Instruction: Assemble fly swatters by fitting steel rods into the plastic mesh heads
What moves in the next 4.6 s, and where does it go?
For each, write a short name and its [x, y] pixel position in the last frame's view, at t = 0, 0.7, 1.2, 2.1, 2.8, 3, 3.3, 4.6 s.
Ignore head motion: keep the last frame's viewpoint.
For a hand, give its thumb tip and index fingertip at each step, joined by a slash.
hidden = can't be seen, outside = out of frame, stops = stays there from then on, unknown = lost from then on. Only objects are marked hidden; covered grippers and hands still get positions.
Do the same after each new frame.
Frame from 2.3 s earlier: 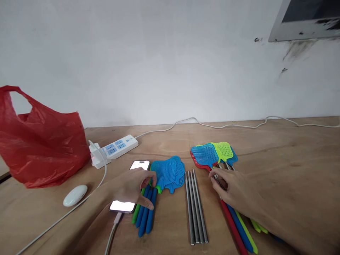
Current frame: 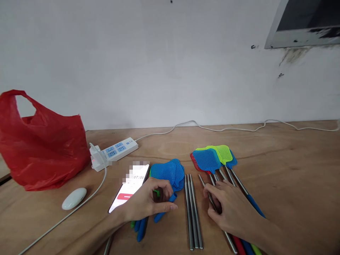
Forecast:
blue handle grip: [163, 212] [171, 193] [171, 192] [165, 197] [171, 197] [218, 198] [219, 196] [210, 195]
steel rod: [215, 209] [212, 178] [208, 183] [201, 191] [206, 187] [248, 172] [239, 169] [208, 163]
left hand: [179, 209]/[167, 204] [174, 187]/[173, 205] [173, 187]/[172, 204] [176, 193]/[172, 206] [169, 180]/[176, 191] [161, 180]/[167, 176] [156, 188]/[165, 175] [159, 186]/[159, 174]
right hand: [214, 204]/[208, 201] [220, 167]/[212, 176] [215, 176]/[210, 181] [208, 190]/[201, 187] [212, 184]/[205, 183] [252, 167]/[241, 170] [235, 169]/[229, 172] [206, 186]/[200, 185]

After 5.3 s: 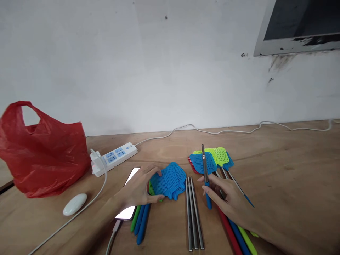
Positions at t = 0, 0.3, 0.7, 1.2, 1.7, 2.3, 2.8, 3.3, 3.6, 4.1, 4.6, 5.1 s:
blue handle grip: [208, 196] [218, 196] [224, 192] [219, 200] [217, 201] [220, 197] [220, 199] [222, 200] [223, 203] [223, 199] [223, 203] [219, 229]
steel rod: [205, 164] [206, 157] [198, 182] [194, 192] [193, 187] [196, 183] [195, 184] [197, 187] [197, 194] [198, 188] [210, 179] [212, 188]
blue mesh swatter head: [165, 181] [166, 179] [168, 177] [167, 176] [162, 173] [161, 169] [162, 170] [164, 172] [167, 176] [169, 169] [188, 150] [207, 160]
left hand: [163, 197]/[162, 178] [163, 193]/[161, 175] [166, 191]/[163, 174] [167, 187]/[162, 172] [163, 174]/[156, 159] [159, 166]/[156, 164] [161, 168]/[157, 165] [164, 172]/[161, 169] [167, 177]/[165, 169] [162, 168]/[159, 161] [164, 177]/[164, 177] [167, 181]/[167, 184]
right hand: [203, 187]/[198, 184] [207, 174]/[202, 170] [211, 190]/[209, 190] [209, 197]/[205, 196] [206, 195]/[201, 194] [210, 192]/[200, 184] [209, 193]/[199, 184] [209, 194]/[198, 186] [206, 201]/[195, 195] [205, 196]/[199, 194] [212, 185]/[207, 187] [210, 194]/[212, 200]

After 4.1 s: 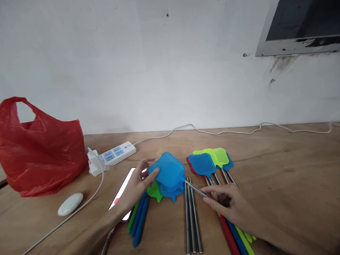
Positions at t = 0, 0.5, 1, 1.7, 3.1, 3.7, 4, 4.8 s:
blue handle grip: [223, 202] [222, 205] [218, 233] [222, 231] [223, 235] [226, 234] [231, 229] [228, 233]
steel rod: [197, 190] [209, 181] [211, 190] [209, 189] [209, 192] [214, 189] [215, 185] [204, 188]
blue mesh swatter head: [168, 170] [188, 151] [208, 161] [201, 162] [200, 162] [206, 161] [205, 158] [189, 163]
left hand: [160, 168]/[158, 161] [163, 178]/[163, 178] [165, 182]/[165, 185] [166, 183]/[167, 187] [167, 186]/[167, 191] [166, 186]/[167, 191] [167, 186]/[167, 191] [158, 175]/[156, 182]
right hand: [204, 198]/[198, 196] [212, 187]/[206, 189] [210, 196]/[211, 202] [211, 192]/[211, 175] [208, 195]/[216, 188] [216, 193]/[217, 184] [217, 188]/[218, 180] [206, 198]/[203, 198]

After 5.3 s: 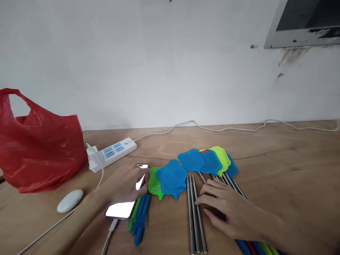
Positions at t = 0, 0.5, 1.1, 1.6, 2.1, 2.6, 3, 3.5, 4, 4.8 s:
green handle grip: [134, 213] [134, 213] [135, 216] [141, 216] [160, 206] [168, 209] [167, 217] [169, 215] [173, 206] [174, 208]
steel rod: [199, 214] [199, 214] [199, 214] [199, 214] [199, 214] [203, 215] [215, 218] [216, 210] [210, 180] [208, 198]
left hand: [144, 184]/[146, 185] [138, 203]/[142, 188] [131, 210]/[140, 193] [148, 205]/[138, 198] [171, 191]/[168, 184] [177, 206]/[177, 193] [177, 213]/[174, 214] [177, 210]/[175, 212] [177, 209]/[177, 208] [179, 212]/[178, 213]
right hand: [206, 209]/[196, 209] [206, 208]/[196, 208] [206, 206]/[195, 208] [205, 204]/[196, 206] [210, 216]/[189, 213] [207, 208]/[199, 211] [205, 209]/[210, 215] [212, 203]/[205, 194] [218, 169]/[212, 177] [205, 203]/[208, 198]

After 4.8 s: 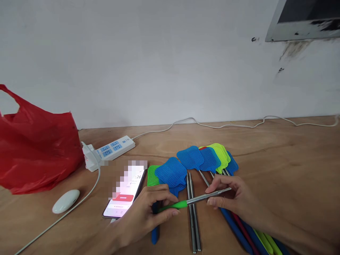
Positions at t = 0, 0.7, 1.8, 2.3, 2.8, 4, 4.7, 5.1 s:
green handle grip: [173, 207] [190, 187] [195, 187] [195, 187] [194, 187] [224, 195] [231, 205] hidden
steel rod: [209, 196] [222, 172] [225, 170] [225, 170] [225, 170] [248, 169] [201, 175] [197, 186]
green mesh swatter head: [153, 176] [153, 176] [158, 181] hidden hidden [173, 173] [166, 164] [163, 163]
left hand: [179, 210]/[178, 212] [161, 186]/[165, 188] [162, 186]/[161, 166] unknown
right hand: [205, 201]/[209, 196] [219, 171]/[218, 173] [223, 169]/[221, 171] [222, 169]/[221, 171] [221, 169]/[220, 171] [248, 167]/[238, 175] [213, 185]/[202, 190] [209, 198]/[199, 202]

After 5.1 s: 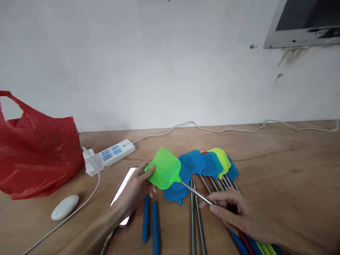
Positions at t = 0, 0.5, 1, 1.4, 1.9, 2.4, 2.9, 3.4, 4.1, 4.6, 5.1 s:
green handle grip: hidden hidden hidden hidden [232, 202] [234, 218] [243, 234] [246, 248] stops
steel rod: [197, 193] [196, 187] [200, 185] [201, 191] [210, 174] [219, 174] [218, 185] [211, 182] stops
green mesh swatter head: [163, 169] [162, 168] [165, 169] [166, 169] [189, 144] [211, 142] [206, 159] [198, 161] stops
steel rod: [199, 217] [199, 217] [199, 217] [199, 217] [199, 217] [199, 217] [199, 217] [199, 217] [206, 215] [210, 194] [218, 175]
left hand: [159, 166]/[158, 166] [156, 167]/[158, 164] [159, 170]/[161, 165] [159, 171]/[162, 164] [156, 167]/[156, 170] [165, 187]/[157, 197] [167, 190]/[158, 200] [167, 185]/[156, 196] [163, 189]/[154, 200] [163, 190]/[154, 199] [166, 198]/[151, 197]
right hand: [209, 206]/[199, 210] [213, 205]/[201, 202] [209, 207]/[198, 200] [211, 209]/[198, 203] [216, 186]/[212, 190] [218, 181]/[216, 184] [221, 195]/[222, 200] [205, 210]/[211, 215] [206, 213]/[212, 219] [209, 195]/[216, 203] [215, 176]/[215, 182]

